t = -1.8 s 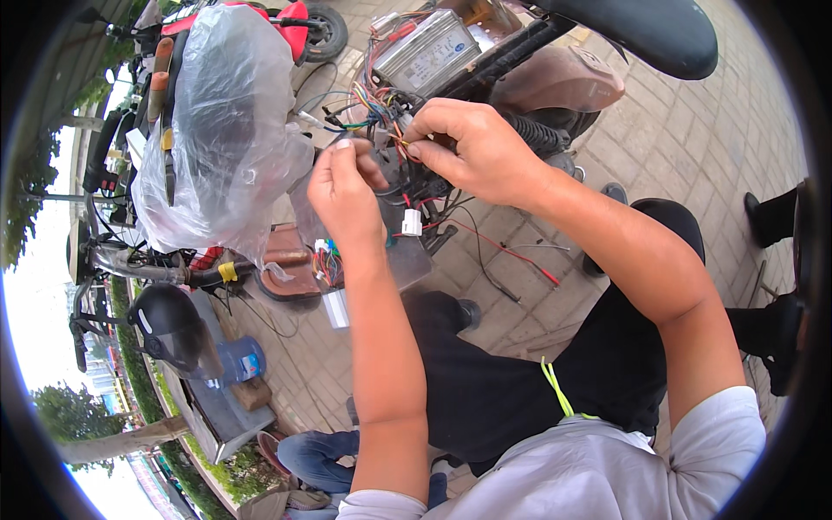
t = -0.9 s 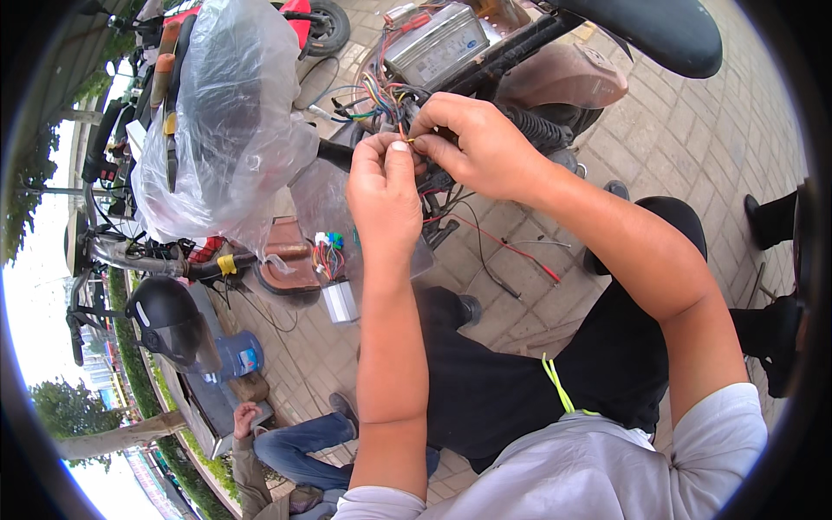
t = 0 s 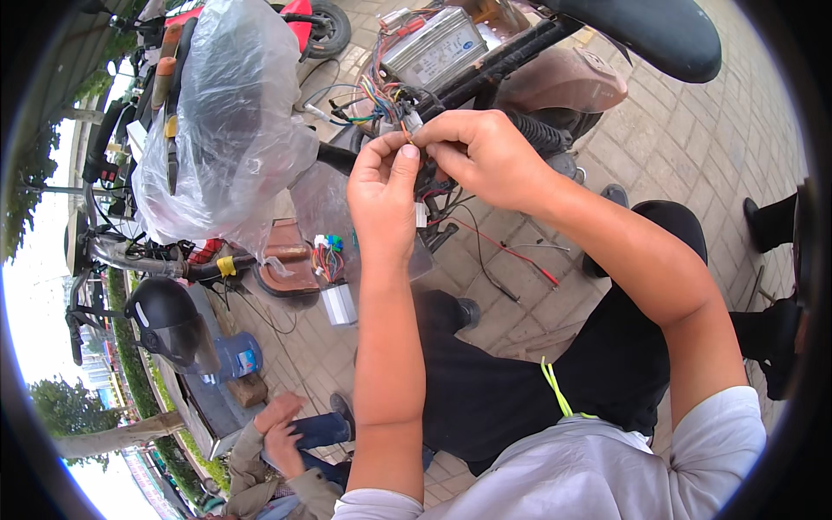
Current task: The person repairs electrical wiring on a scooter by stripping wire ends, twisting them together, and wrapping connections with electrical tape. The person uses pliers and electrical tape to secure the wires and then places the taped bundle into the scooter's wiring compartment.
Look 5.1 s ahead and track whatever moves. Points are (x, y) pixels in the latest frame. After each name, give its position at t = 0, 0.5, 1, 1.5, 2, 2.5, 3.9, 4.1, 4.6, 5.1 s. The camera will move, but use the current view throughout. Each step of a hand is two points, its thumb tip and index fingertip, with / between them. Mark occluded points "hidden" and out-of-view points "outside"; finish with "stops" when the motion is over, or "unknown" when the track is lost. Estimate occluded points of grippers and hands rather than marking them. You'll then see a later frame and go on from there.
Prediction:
left hand: (409, 144)/(405, 135) (404, 144)/(386, 134) (413, 147)/(406, 132) (408, 142)/(409, 135) (410, 141)/(399, 132) (403, 135)/(399, 128) (351, 118)/(378, 128) (388, 108)/(413, 125) (339, 92)/(357, 100) (316, 167)/(336, 177)
right hand: (430, 153)/(420, 144) (420, 137)/(403, 131) (416, 138)/(412, 141) (420, 152)/(438, 147) (434, 146)/(432, 129) (420, 144)/(417, 134) (423, 152)/(423, 147) (422, 162)/(418, 150) (422, 225)/(437, 212) (413, 141)/(422, 126)

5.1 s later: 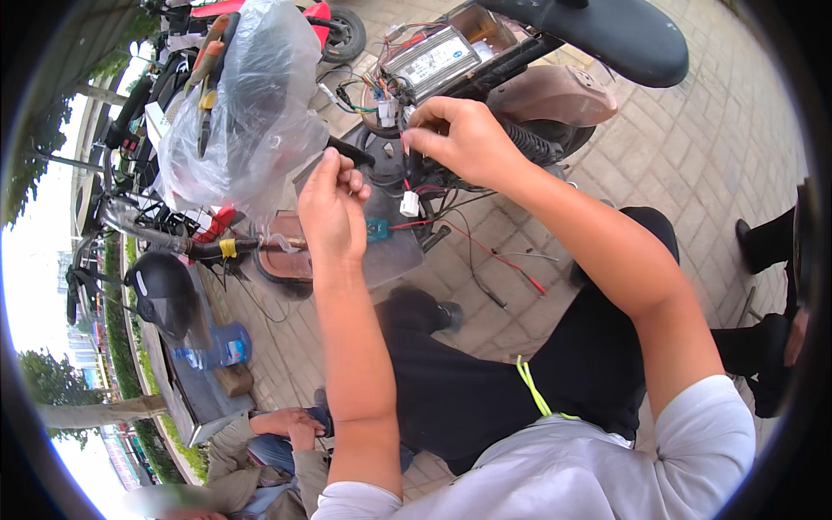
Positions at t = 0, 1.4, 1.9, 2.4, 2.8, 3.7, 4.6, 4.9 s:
red, yellow and black wire bundle with white connectors: (410, 148) (423, 160) (411, 147) (400, 153) (403, 152) (409, 150) (408, 146) (409, 144)
left hand: (326, 152)/(342, 162) (423, 196)/(419, 172) (414, 172)/(418, 166) (401, 168)/(406, 161) (402, 160)/(401, 154) (414, 156)/(414, 151) (406, 150)/(413, 153) (413, 152)/(418, 154)
right hand: (411, 135)/(420, 125) (443, 167)/(453, 165) (442, 110)/(457, 112) (405, 154)/(399, 143) (409, 150)/(400, 126) (417, 157)/(397, 133) (421, 153)/(410, 147) (429, 152)/(415, 145)

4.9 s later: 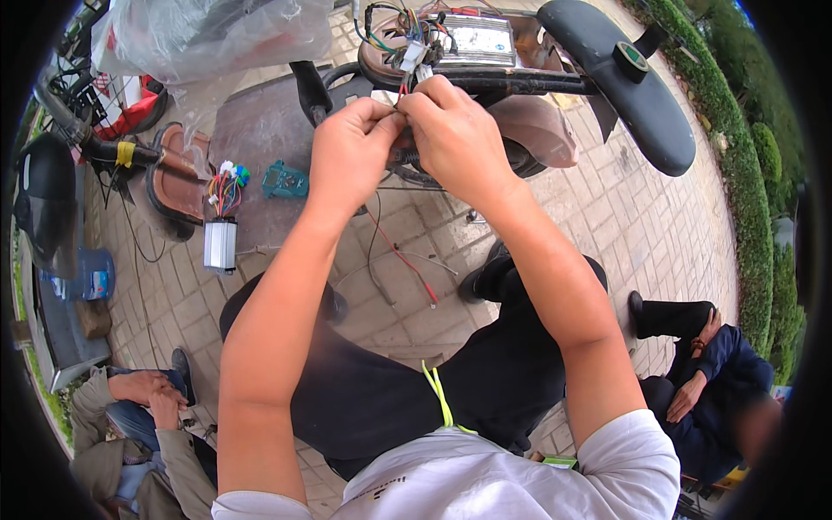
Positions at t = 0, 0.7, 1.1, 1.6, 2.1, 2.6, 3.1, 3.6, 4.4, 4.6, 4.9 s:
red, yellow and black wire bundle with white connectors: (402, 104) (417, 115) (423, 113) (419, 118) (430, 123) stops
left hand: (401, 115)/(403, 120) (412, 119)/(418, 125) (412, 115)/(417, 117) (408, 144)/(413, 127) (418, 150)/(430, 136) (405, 148)/(418, 133) (410, 154)/(423, 137) (410, 157)/(425, 137) (411, 159)/(424, 139) (412, 153)/(422, 138) (411, 152)/(422, 139)
right hand: (418, 122)/(410, 108) (429, 130)/(430, 122) (424, 135)/(439, 134) (424, 152)/(429, 139) (443, 138)/(443, 144) (441, 152)/(453, 135) (442, 146)/(438, 151) (432, 142)/(432, 144) (436, 141)/(441, 149) (442, 142)/(436, 151) (443, 157)/(447, 138)

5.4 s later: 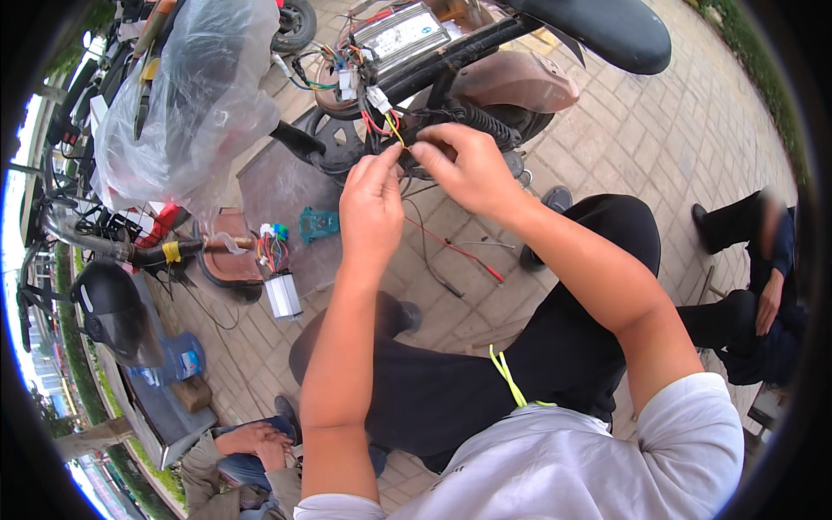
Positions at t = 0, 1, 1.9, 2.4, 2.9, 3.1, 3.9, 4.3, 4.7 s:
red, yellow and black wire bundle with white connectors: (394, 138) (395, 137) (388, 132) (383, 133) (379, 133) (368, 137) (368, 136) (373, 136) (377, 130)
roll of black electrical tape: hidden hidden outside outside (430, 158) (415, 170) (415, 189) (412, 190) (407, 191)
left hand: (395, 170)/(399, 149) (396, 167)/(401, 147) (404, 148)/(396, 154) (403, 147)/(398, 154) (404, 173)/(384, 148) (400, 186)/(395, 171) (389, 194)/(383, 189) (389, 207)/(386, 200) (389, 204)/(390, 204)
right hand: (418, 149)/(421, 149) (410, 146)/(412, 150) (464, 99)/(468, 93) (530, 1)/outside (445, 168)/(441, 158) (421, 188)/(424, 176) (424, 205)/(418, 191) (416, 203)/(414, 191) (413, 200)/(417, 197)

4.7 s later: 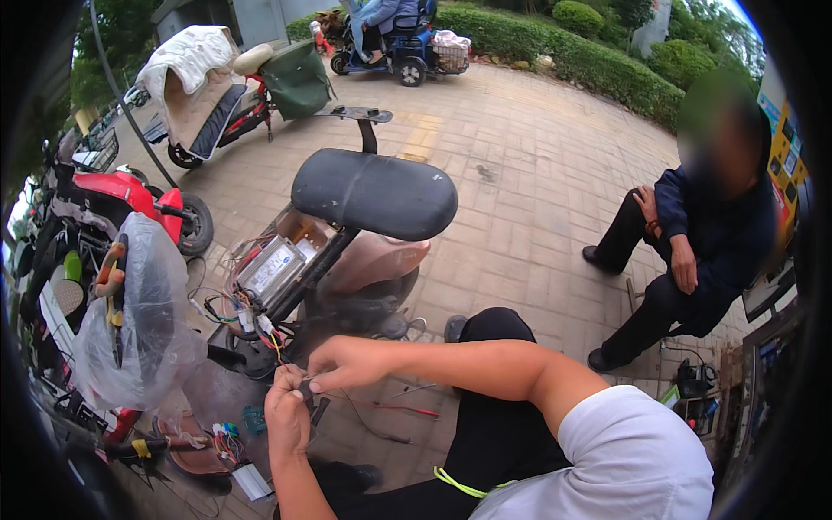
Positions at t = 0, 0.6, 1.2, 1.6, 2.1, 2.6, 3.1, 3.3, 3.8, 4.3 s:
roll of black electrical tape: (308, 386) (298, 357) (288, 365) (288, 364) (291, 364) (297, 364) (293, 362) (291, 357) (291, 362) (299, 361)
left hand: (300, 397)/(301, 396) (275, 376)/(268, 365) (285, 373)/(275, 359) (286, 371)/(278, 356) (288, 374)/(278, 356) (295, 374)/(281, 357) (280, 351)/(284, 345) (276, 351)/(282, 345) (279, 354)/(274, 348) (278, 358)/(272, 347)
right hand: (315, 391)/(320, 386) (306, 353)/(305, 351) (291, 363)/(288, 358) (291, 362)/(289, 358) (294, 362)/(293, 358) (297, 354)/(291, 358) (292, 356)/(287, 341) (288, 352)/(293, 345) (292, 342)/(288, 337) (305, 360)/(308, 355)

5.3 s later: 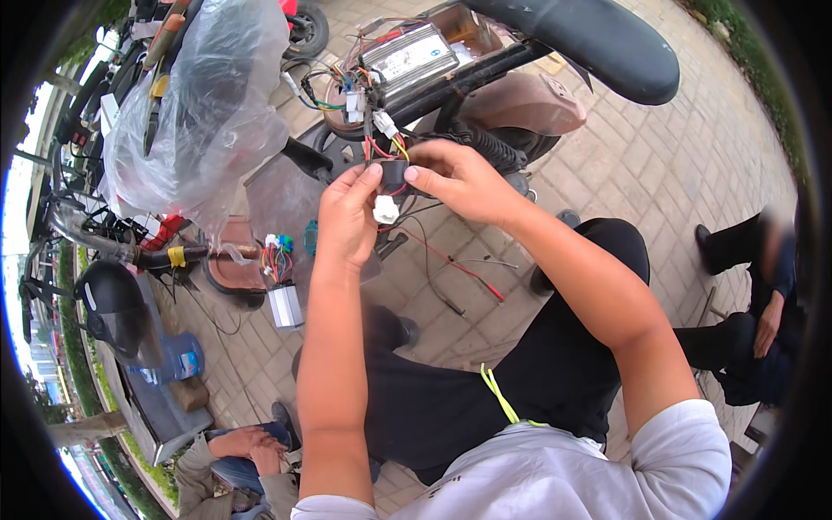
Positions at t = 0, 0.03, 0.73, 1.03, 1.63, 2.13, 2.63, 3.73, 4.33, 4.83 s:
roll of black electrical tape: (394, 174) (393, 177) (392, 179) (395, 183) (418, 175) (404, 182) (398, 185) hidden hidden outside
left hand: (374, 164)/(381, 165) (372, 163)/(382, 167) (381, 183)/(381, 151) (382, 166)/(379, 156) (392, 168)/(400, 168) (400, 186)/(391, 160) (381, 160)/(387, 160) (401, 153)/(404, 156) (413, 157)/(410, 152) (400, 169)/(410, 188)
right hand: (406, 170)/(401, 166) (405, 177)/(402, 170) (394, 176)/(400, 176) (377, 161)/(391, 163) (421, 176)/(421, 174) (409, 181)/(408, 183) (375, 159)/(401, 164) (413, 239)/(417, 217) (549, 15)/outside (469, 193)/(467, 171)

